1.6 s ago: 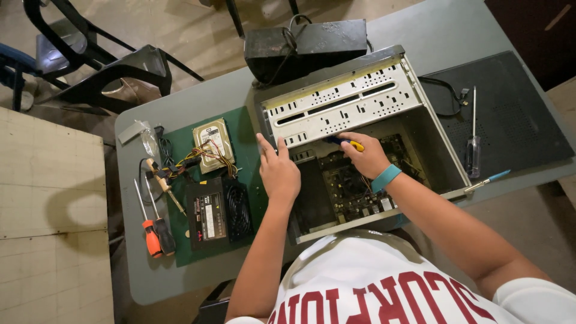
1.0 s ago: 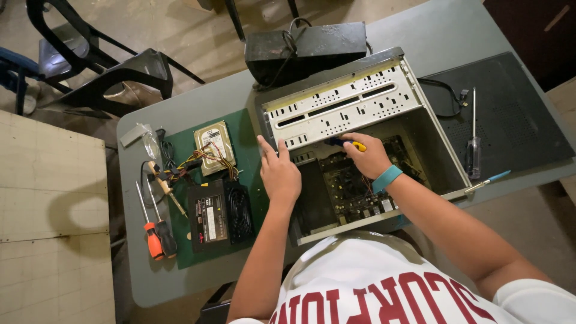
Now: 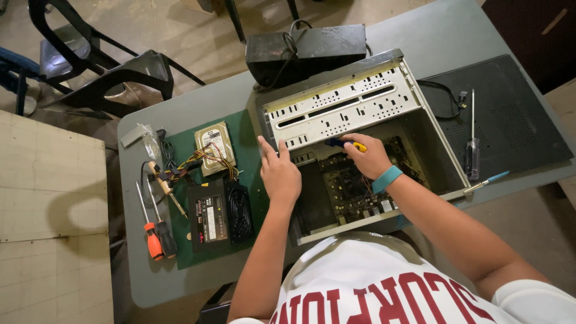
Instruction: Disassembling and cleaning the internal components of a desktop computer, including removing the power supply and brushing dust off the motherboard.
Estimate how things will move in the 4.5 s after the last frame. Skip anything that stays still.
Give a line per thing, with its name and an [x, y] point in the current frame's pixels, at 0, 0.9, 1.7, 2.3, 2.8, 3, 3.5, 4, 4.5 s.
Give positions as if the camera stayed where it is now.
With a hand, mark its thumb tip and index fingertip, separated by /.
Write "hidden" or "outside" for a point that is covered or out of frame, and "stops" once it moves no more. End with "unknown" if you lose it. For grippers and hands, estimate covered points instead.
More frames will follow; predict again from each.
yellow-handled brush with dark bristles: [347, 144] [369, 144] [384, 131] [395, 121] hidden hidden hidden [397, 132] [413, 128]
right hand: [348, 143]/[343, 137] [365, 140]/[364, 136] [400, 132]/[401, 125] [397, 135]/[401, 135] [392, 135]/[398, 139] [397, 129]/[400, 130] [395, 130]/[401, 129] [394, 130]/[390, 127] [411, 124]/[405, 122]

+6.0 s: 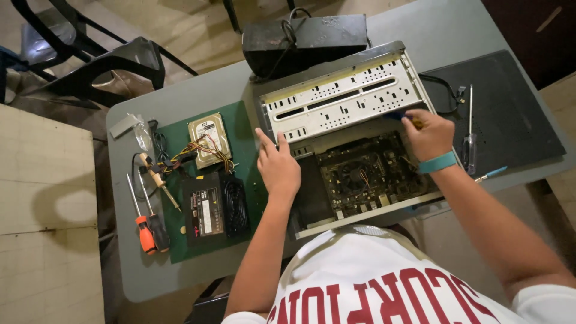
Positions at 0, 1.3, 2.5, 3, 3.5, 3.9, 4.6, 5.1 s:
yellow-handled brush with dark bristles: [405, 117] [387, 125] [372, 135] [349, 143] [353, 144] [385, 128] [392, 134] [407, 124]
right hand: [402, 118]/[406, 113] [385, 136]/[398, 139] [374, 132]/[376, 130] [351, 145]/[349, 138] [355, 143]/[353, 140] [379, 132]/[383, 130] [388, 135]/[395, 136] [401, 124]/[408, 124]

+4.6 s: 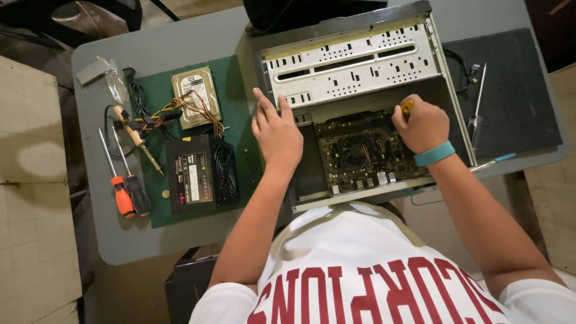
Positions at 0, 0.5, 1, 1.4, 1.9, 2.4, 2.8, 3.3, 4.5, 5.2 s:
yellow-handled brush with dark bristles: [403, 109] [421, 98] [420, 105] [415, 104] [419, 103] [423, 106] [417, 104] [393, 110] [408, 103] [406, 103]
right hand: [398, 109]/[406, 110] [415, 98]/[422, 99] [415, 102]/[419, 105] [408, 102]/[414, 102] [413, 101]/[415, 97] [416, 100]/[421, 99] [412, 96]/[413, 94] [393, 108]/[394, 107] [409, 104]/[408, 98] [406, 104]/[405, 101]

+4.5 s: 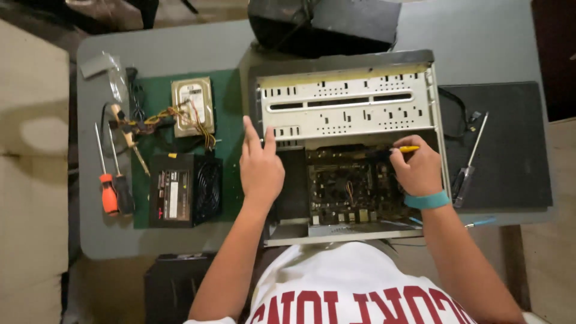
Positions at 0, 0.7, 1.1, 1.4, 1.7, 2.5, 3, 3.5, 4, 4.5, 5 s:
yellow-handled brush with dark bristles: [396, 151] [394, 151] [403, 150] [410, 148] [410, 145] [421, 151] [413, 159] [420, 158] [418, 168] [426, 178] [411, 189]
right hand: [398, 152]/[397, 146] [393, 153]/[394, 149] [404, 149]/[406, 146] [409, 146]/[412, 144] [411, 141]/[412, 141] [421, 140]/[418, 145] [411, 152]/[412, 155] [420, 148]/[421, 155] [415, 158]/[414, 165] [419, 167]/[422, 172] [406, 183]/[412, 186]

